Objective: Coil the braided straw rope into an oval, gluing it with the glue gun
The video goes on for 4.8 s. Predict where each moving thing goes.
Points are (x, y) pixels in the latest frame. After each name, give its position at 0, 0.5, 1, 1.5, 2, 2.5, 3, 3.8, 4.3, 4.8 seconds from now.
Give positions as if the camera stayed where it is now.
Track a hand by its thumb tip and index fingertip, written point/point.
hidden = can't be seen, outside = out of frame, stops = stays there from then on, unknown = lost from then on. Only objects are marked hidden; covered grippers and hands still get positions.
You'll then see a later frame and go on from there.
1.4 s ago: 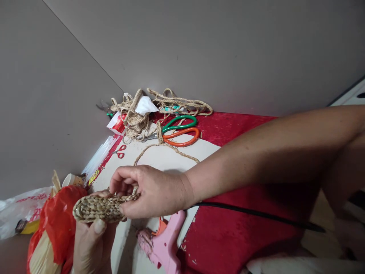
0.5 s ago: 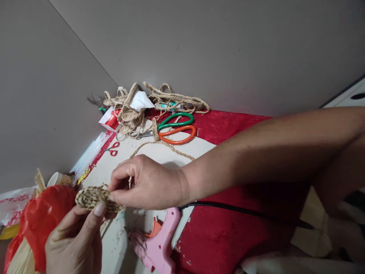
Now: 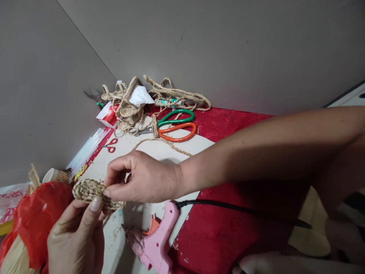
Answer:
braided straw rope with oval coil: (96, 193) (99, 190) (104, 193) (102, 192) (102, 196) (108, 192) (101, 189) (108, 188) (106, 203) (91, 199)
left hand: (97, 198)/(93, 200) (95, 201)/(96, 200) (103, 203)/(100, 205) (103, 199)/(100, 197) (100, 203)/(98, 199) (108, 195)/(105, 191) (101, 195)/(97, 196) (107, 193)/(100, 190) (98, 194)/(97, 191) (82, 194)/(81, 193)

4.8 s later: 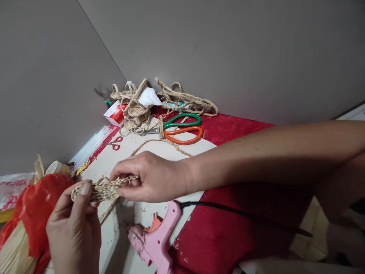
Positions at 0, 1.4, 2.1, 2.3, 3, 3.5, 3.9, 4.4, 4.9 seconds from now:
braided straw rope with oval coil: (98, 190) (98, 179) (83, 188) (66, 194) (70, 244) (108, 242) (110, 244) stops
pink hot glue gun: (156, 241) (156, 241) (156, 241) (156, 241) (146, 234) (142, 219) (144, 224) stops
left hand: (89, 185)/(87, 184) (110, 186)/(100, 177) (89, 189)/(86, 189) (73, 198)/(68, 200) (72, 247)/(74, 246) (106, 241)/(109, 235) (108, 244)/(114, 243) (108, 243)/(116, 241) (108, 242)/(116, 248)
right hand: (122, 188)/(113, 186) (119, 184)/(121, 179) (114, 183)/(104, 182) (162, 232)/(152, 217) (163, 222)/(142, 231) (134, 247)/(148, 231) (136, 251)/(151, 229) (136, 249)/(152, 227) (137, 252)/(154, 230)

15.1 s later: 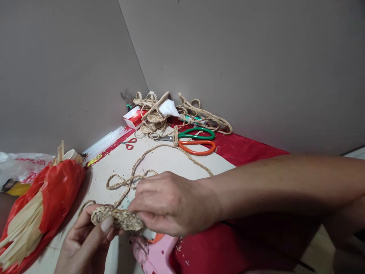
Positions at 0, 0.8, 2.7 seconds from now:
braided straw rope with oval coil: (117, 218) (119, 214) (115, 227)
left hand: (112, 215)/(106, 215) (116, 207)/(111, 215) unknown
right hand: (141, 213)/(132, 215) (142, 214)/(136, 214) (140, 237)/(131, 220)

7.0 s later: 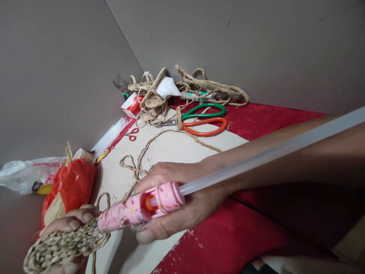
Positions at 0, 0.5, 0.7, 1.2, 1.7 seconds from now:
braided straw rope with oval coil: hidden hidden (59, 245) (55, 243) (55, 237)
pink hot glue gun: (140, 208) (140, 211) (141, 211) (142, 213) (143, 215)
right hand: (145, 247)/(160, 220) (148, 259)/(164, 224) (149, 258)/(164, 228) (147, 250)/(166, 216) (150, 249)/(168, 216)

